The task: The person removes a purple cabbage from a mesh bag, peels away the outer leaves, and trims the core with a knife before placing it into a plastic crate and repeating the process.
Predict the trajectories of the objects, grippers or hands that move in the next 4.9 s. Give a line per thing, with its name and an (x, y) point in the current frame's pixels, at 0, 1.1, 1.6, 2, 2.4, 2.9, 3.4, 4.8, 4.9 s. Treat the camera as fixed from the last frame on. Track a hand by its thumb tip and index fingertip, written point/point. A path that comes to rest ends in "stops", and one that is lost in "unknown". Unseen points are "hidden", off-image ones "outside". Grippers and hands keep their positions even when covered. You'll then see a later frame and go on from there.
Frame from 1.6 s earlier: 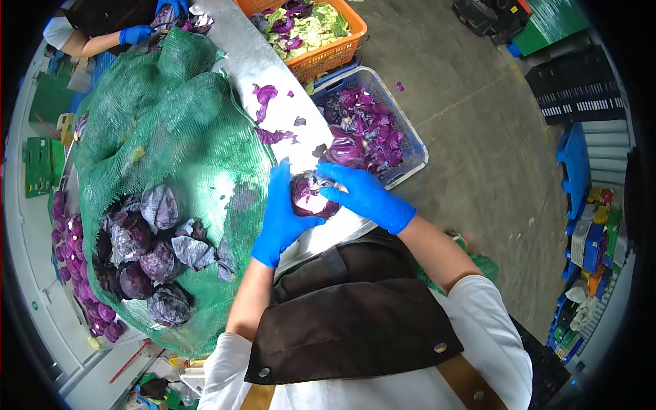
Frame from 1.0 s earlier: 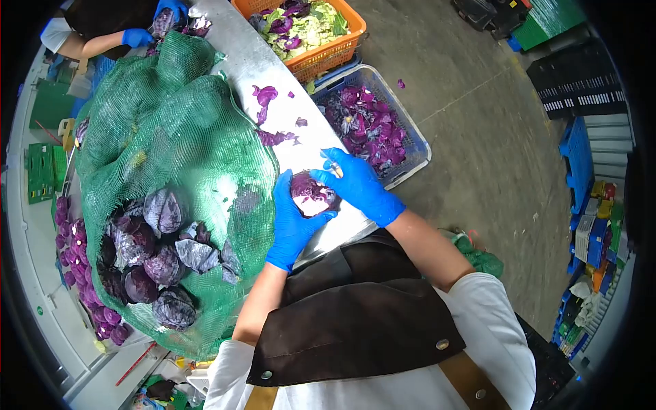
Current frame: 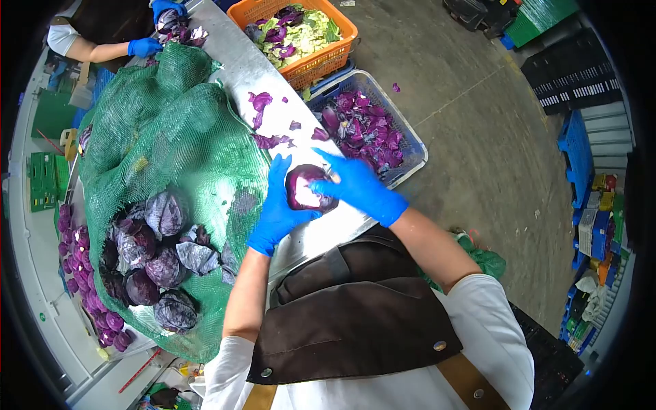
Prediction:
purple cabbage: (311, 190) (303, 185) (311, 182) (316, 170) (325, 177) (318, 178) (318, 171) (315, 179) (316, 180)
curved knife: (328, 170) (323, 173) (309, 147) (316, 166) (336, 131) (329, 144) (311, 150) (318, 154) (322, 152)
left hand: (319, 212)/(287, 159) (321, 202)/(285, 167) (321, 200)/(280, 164) (338, 190)/(297, 149) (345, 198)/(299, 153) (319, 200)/(279, 159) (335, 192)/(297, 155) (333, 197)/(290, 165) (333, 196)/(290, 165)
right hand: (315, 188)/(318, 162) (318, 182)/(322, 165) (318, 175)/(324, 160) (328, 184)/(339, 152) (339, 143)/(347, 153) (327, 168)/(330, 146) (325, 166)/(331, 150) (325, 177)/(330, 167) (330, 172)/(332, 164)

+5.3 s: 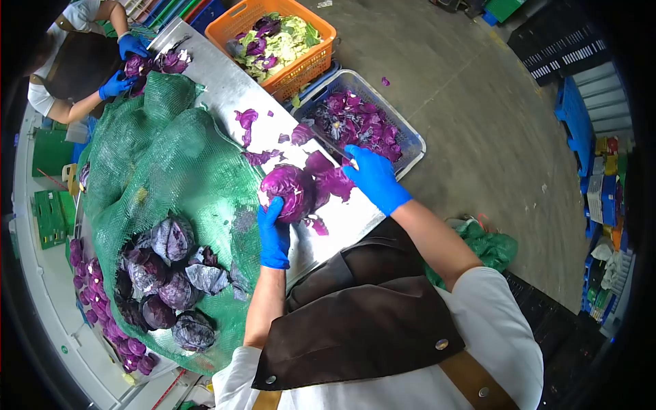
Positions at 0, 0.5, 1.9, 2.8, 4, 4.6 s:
purple cabbage: (287, 193) (296, 189) (304, 188) (295, 211) (301, 210) (278, 206)
curved knife: (330, 147) (314, 174) (314, 158) (337, 183) (330, 154) (262, 206)
left hand: (280, 201)/(275, 185) (298, 191)/(286, 178) (329, 199)/(275, 172) (317, 232)/(268, 204) (309, 238)/(276, 190) (251, 219)/(270, 195)
right hand: (341, 171)/(349, 148) (308, 188)/(314, 169) (323, 180)/(331, 153) (323, 196)/(324, 167) (320, 170)/(322, 169) (287, 214)/(280, 190)

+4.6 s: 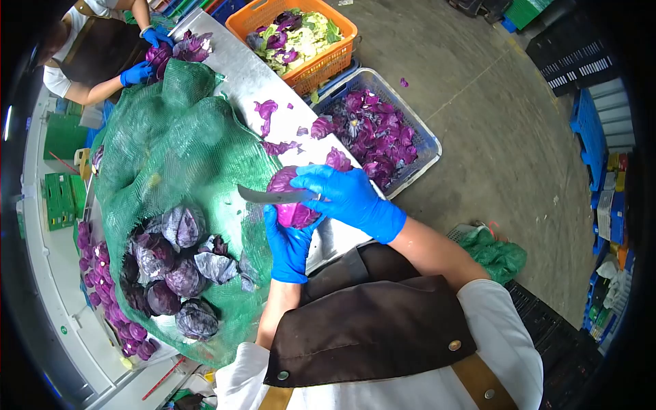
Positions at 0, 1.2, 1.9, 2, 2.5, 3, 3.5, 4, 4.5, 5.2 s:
purple cabbage: (294, 197) (294, 219) (275, 205) (274, 207) (309, 195) (318, 183) (319, 178) (329, 184) (317, 201) (319, 195)
curved knife: (279, 196) (318, 166) (342, 148) (350, 151) (333, 167) (317, 181) (308, 165) (337, 139) (341, 135) (319, 149)
left hand: (266, 209)/(287, 187) (253, 217)/(288, 183) (247, 214)/(262, 191) (244, 216)/(262, 189) (319, 248)/(261, 177) (345, 195)/(302, 160) (343, 192)/(299, 162) (351, 197)/(298, 171) (336, 223)/(290, 185) (337, 205)/(297, 182)
right hand: (304, 206)/(298, 180) (317, 209)/(313, 199) (345, 206)/(343, 196) (345, 180)/(349, 156) (335, 170)/(319, 181) (336, 195)/(341, 161) (331, 175)/(331, 159) (344, 144)/(347, 165) (348, 149)/(361, 154) (341, 173)/(349, 175)

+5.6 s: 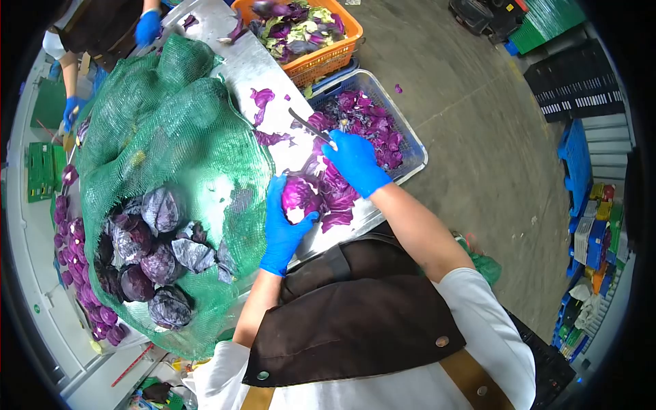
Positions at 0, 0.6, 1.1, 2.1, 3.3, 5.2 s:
purple cabbage: (301, 198) (302, 209) (271, 201) (282, 207) (277, 219) (140, 344)
curved knife: (313, 129) (305, 161) (264, 180) (261, 210) (276, 189) (357, 113)
left hand: (316, 216)/(284, 179) (312, 221)/(283, 188) (251, 199)/(256, 183) (249, 204)/(277, 186) (266, 216)/(277, 195) (139, 351)/(130, 337)
right hand: (320, 153)/(324, 139) (318, 178)/(322, 170) (290, 214)/(280, 177) (293, 211)/(276, 192) (299, 226)/(307, 208) (358, 139)/(357, 142)

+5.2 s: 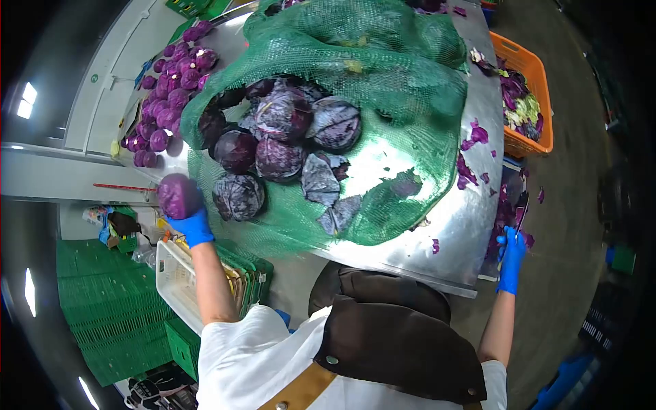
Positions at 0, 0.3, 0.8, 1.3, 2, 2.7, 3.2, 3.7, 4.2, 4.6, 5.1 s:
purple cabbage: (178, 196) (181, 177) (158, 140) (158, 140) hidden hidden hidden hidden hidden hidden hidden
purple cabbage: (283, 115) (283, 115) (288, 108) (372, 182) (469, 231) (471, 233) (464, 231) (470, 230) (469, 235) (473, 230) (476, 237)
curved knife: (522, 213) (482, 220) (470, 225) (475, 234) (483, 247) (476, 235) (516, 236) (485, 223) hidden hidden hidden
left hand: (170, 200)/(174, 182) (161, 193)/(170, 181) (290, 124)/(267, 90) (378, 217)/(369, 143) (475, 259)/(474, 200) (477, 261)/(479, 204) (469, 256)/(474, 208) (477, 256)/(486, 203) (461, 254)/(482, 203) (481, 262)/(479, 209) (463, 256)/(483, 204)
right hand: (507, 230)/(503, 230) (470, 232)/(466, 233) (467, 232)/(461, 233) (450, 235)/(455, 226) (476, 264)/(478, 261) (469, 255)/(472, 246) (504, 243)/(511, 234) (486, 235)/(495, 220) (499, 235)/(512, 219) (489, 232)/(494, 222) (491, 235)/(506, 217)

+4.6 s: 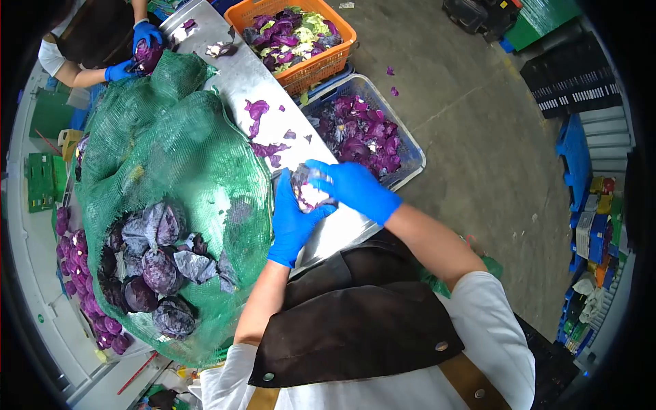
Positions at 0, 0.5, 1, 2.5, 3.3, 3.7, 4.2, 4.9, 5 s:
purple cabbage: (313, 189) (317, 194) (309, 192) (309, 197) (309, 188) (302, 203) (300, 202) (298, 212) (300, 212)
curved knife: hidden hidden (346, 146) (339, 154) (298, 174) (344, 128) (348, 188) (309, 163) (307, 161)
left hand: (335, 211)/(295, 172) (319, 220)/(286, 171) (325, 209)/(283, 170) (316, 216)/(285, 175) (327, 200)/(300, 168) (319, 226)/(279, 187) (316, 225)/(277, 182) (310, 226)/(277, 188) (312, 230)/(281, 187)
right hand: (317, 181)/(321, 165) (314, 187)/(316, 156) (351, 161)/(360, 146) (336, 177)/(340, 157) (318, 184)/(319, 162) (330, 154)/(344, 151) (342, 194)/(340, 175) (318, 180)/(326, 175) (316, 181)/(324, 171)

